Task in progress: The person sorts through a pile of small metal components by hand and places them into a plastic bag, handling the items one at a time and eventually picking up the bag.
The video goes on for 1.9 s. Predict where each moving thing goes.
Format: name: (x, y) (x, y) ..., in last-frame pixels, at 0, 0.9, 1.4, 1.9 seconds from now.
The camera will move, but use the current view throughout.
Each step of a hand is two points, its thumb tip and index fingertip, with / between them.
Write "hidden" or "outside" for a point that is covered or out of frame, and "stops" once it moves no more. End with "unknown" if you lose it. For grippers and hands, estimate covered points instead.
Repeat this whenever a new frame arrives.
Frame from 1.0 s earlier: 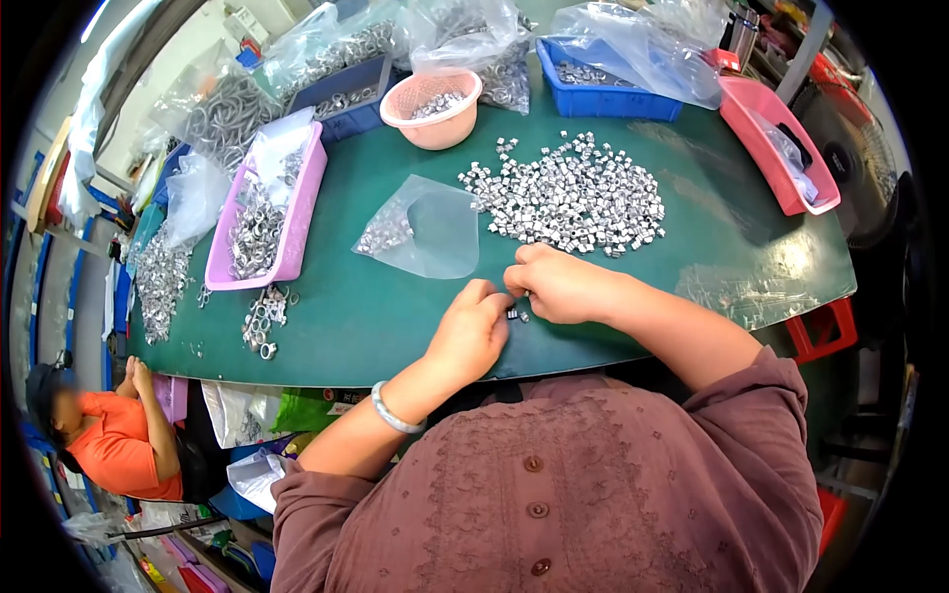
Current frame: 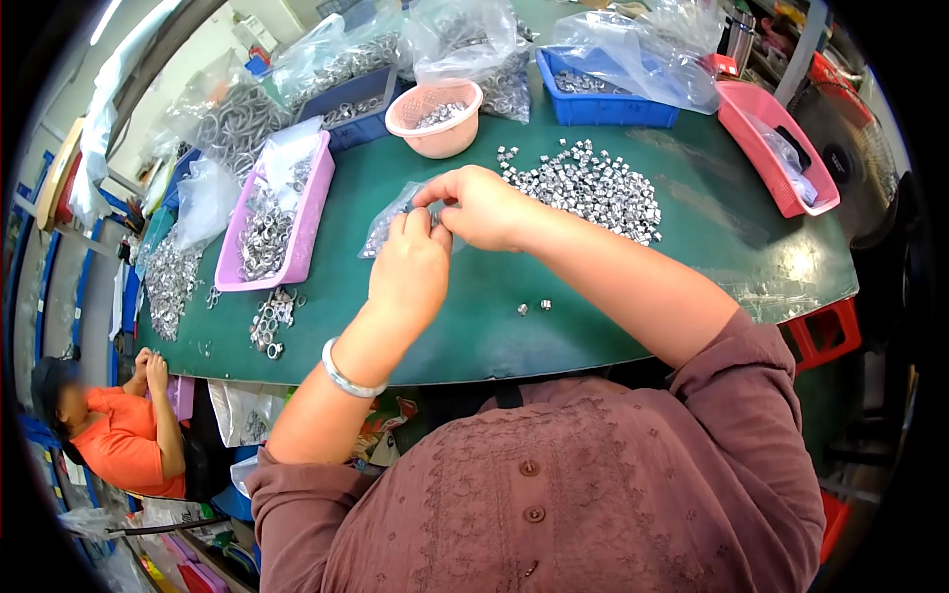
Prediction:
left hand: (437, 247)/(442, 234) (545, 307)/(554, 285) (552, 291)/(559, 277) (551, 299)/(553, 283)
right hand: (445, 216)/(423, 207) (599, 295)/(589, 285) (598, 294)/(596, 281) (592, 292)/(593, 279)

